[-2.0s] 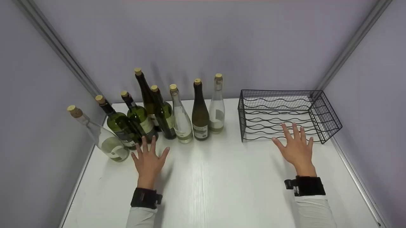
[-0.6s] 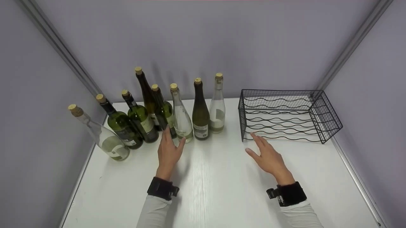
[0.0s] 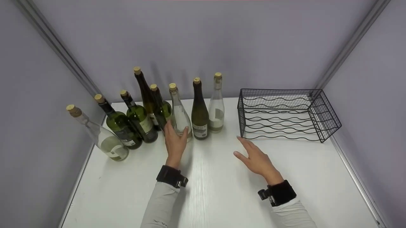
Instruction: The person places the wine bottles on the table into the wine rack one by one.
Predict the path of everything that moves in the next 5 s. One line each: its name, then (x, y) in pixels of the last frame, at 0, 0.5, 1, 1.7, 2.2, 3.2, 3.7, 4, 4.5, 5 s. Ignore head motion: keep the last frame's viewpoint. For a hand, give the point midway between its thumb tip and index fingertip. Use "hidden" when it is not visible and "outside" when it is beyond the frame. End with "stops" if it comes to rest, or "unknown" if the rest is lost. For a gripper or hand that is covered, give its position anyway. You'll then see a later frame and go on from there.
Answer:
clear glass wine bottle with cream and gold label: (180, 117) (180, 117) (181, 121) (183, 125) (188, 127) (200, 145) (201, 151) (202, 153) (204, 153) (217, 155)
left hand: (177, 123) (179, 118) (180, 120) (184, 122) (190, 127) (203, 143) (208, 152) (209, 153) (211, 153) (221, 155)

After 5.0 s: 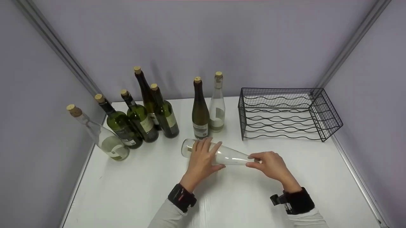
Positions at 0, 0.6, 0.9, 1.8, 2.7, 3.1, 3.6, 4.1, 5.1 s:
clear glass wine bottle with cream and gold label: (218, 155) (247, 151) (264, 152) (302, 149) (318, 147) (324, 144) (320, 135) (315, 128) (312, 124)
right hand: (246, 161) (276, 162) (295, 166) (332, 173) (343, 176) (343, 174) (336, 165) (328, 153) (318, 151)

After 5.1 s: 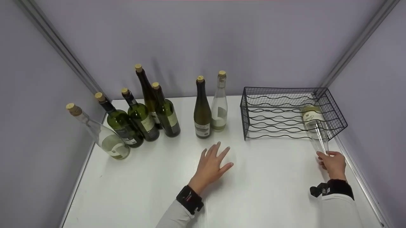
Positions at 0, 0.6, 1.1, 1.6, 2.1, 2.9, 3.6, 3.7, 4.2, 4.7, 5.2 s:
left hand: (230, 155) (249, 162) (254, 167) (254, 169) unknown
right hand: (322, 152) (324, 152) (322, 151) (325, 151) (326, 152) (333, 150) (311, 147) (304, 148) (270, 153) (244, 155) (234, 152)

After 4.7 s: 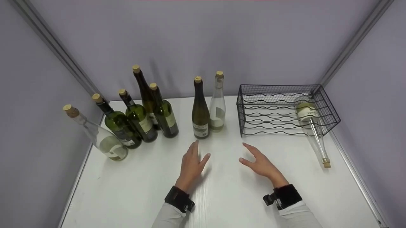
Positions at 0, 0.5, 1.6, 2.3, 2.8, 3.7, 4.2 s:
olive-brown tapered wine bottle with white label: (200, 112) (200, 112) (200, 112) (202, 117) (204, 122) (216, 135) (218, 143)
left hand: (202, 147) (198, 134) (200, 117) (203, 119) (204, 124) (209, 135) (211, 139)
right hand: (241, 151) (231, 149) (223, 143) (222, 143) (225, 140) (242, 132) (249, 144)

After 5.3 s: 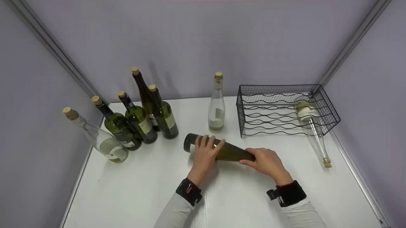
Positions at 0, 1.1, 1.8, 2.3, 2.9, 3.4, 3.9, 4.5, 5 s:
olive-brown tapered wine bottle with white label: (224, 151) (262, 149) (278, 152) (283, 150) (290, 145) (295, 142) (296, 137) (294, 131) (291, 126)
left hand: (220, 148) (220, 151) (220, 151) (231, 153) (235, 156) (239, 156) (243, 157) unknown
right hand: (241, 158) (283, 159) (301, 165) (305, 165) (311, 164) (315, 162) (310, 162) (302, 154) (298, 147)

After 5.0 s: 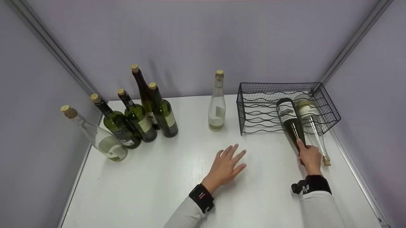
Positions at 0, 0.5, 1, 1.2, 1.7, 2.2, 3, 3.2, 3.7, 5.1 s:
right hand: (298, 146) (298, 145) (294, 143) (295, 143) (294, 143) (294, 144) (294, 143) (299, 141) (297, 139) (230, 152)

